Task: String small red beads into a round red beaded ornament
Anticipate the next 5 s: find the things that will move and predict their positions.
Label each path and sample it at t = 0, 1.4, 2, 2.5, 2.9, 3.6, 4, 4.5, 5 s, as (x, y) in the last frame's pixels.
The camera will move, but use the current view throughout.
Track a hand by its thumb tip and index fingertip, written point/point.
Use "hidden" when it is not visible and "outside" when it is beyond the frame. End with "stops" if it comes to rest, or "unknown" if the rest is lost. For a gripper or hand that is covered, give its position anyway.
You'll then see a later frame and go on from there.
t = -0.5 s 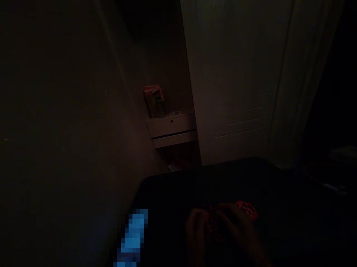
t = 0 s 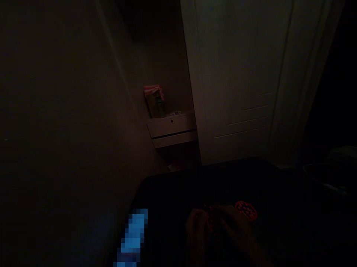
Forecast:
right hand: (219, 215)/(212, 209) (220, 212)/(213, 209) (215, 216)/(210, 214) (212, 221)/(208, 223) (213, 219)/(212, 225) (220, 212)/(217, 216) (224, 221)/(222, 215) (218, 211)/(218, 218) (218, 212)/(213, 209)

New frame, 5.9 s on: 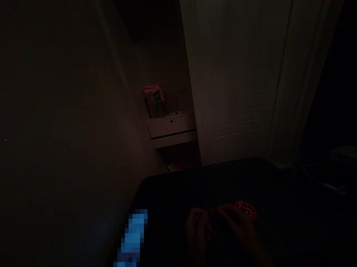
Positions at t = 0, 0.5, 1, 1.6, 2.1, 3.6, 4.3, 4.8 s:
right hand: (219, 210)/(216, 211) (217, 212)/(220, 221) (217, 213)/(219, 220) (218, 212)/(222, 223) (219, 210)/(216, 211) (217, 212)/(216, 214) (220, 210)/(216, 206) (218, 212)/(214, 206)

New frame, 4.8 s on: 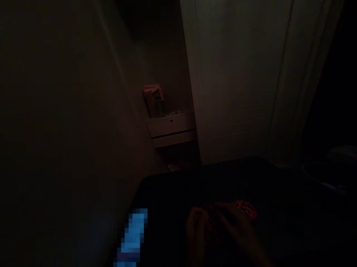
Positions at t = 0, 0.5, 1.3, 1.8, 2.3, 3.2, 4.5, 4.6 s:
right hand: (218, 211)/(214, 205) (217, 212)/(212, 205) (213, 217)/(209, 214) (211, 219)/(208, 220) (212, 218)/(210, 223) (215, 214)/(215, 220) (219, 208)/(217, 215) (219, 209)/(217, 215)

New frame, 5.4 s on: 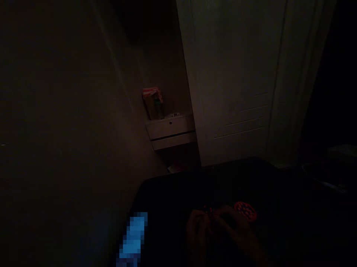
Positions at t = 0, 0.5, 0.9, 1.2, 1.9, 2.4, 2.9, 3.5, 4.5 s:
right hand: (216, 215)/(215, 220) (215, 216)/(217, 223) (214, 217)/(219, 224) (216, 214)/(219, 223) (217, 213)/(214, 214) (216, 213)/(214, 214) (217, 215)/(212, 211) (218, 218)/(212, 212) (212, 222)/(209, 223)

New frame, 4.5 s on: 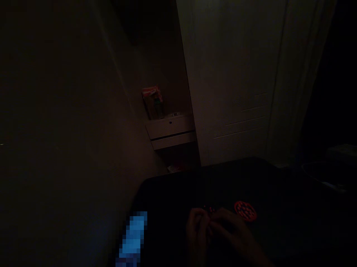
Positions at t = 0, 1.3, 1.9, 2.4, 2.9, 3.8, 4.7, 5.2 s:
right hand: (212, 221)/(209, 222) (214, 218)/(214, 226) (220, 211)/(218, 215) (220, 211)/(219, 219) (221, 213)/(216, 216) (215, 218)/(219, 223) (215, 217)/(218, 224) (217, 215)/(216, 223)

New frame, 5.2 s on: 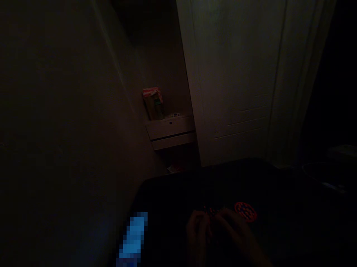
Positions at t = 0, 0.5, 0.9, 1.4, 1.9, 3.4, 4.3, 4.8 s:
right hand: (217, 216)/(216, 224) (218, 215)/(217, 220) (217, 215)/(220, 223) (218, 213)/(222, 223) (219, 212)/(219, 222) (218, 214)/(215, 212) (216, 214)/(214, 215) (212, 223)/(210, 223)

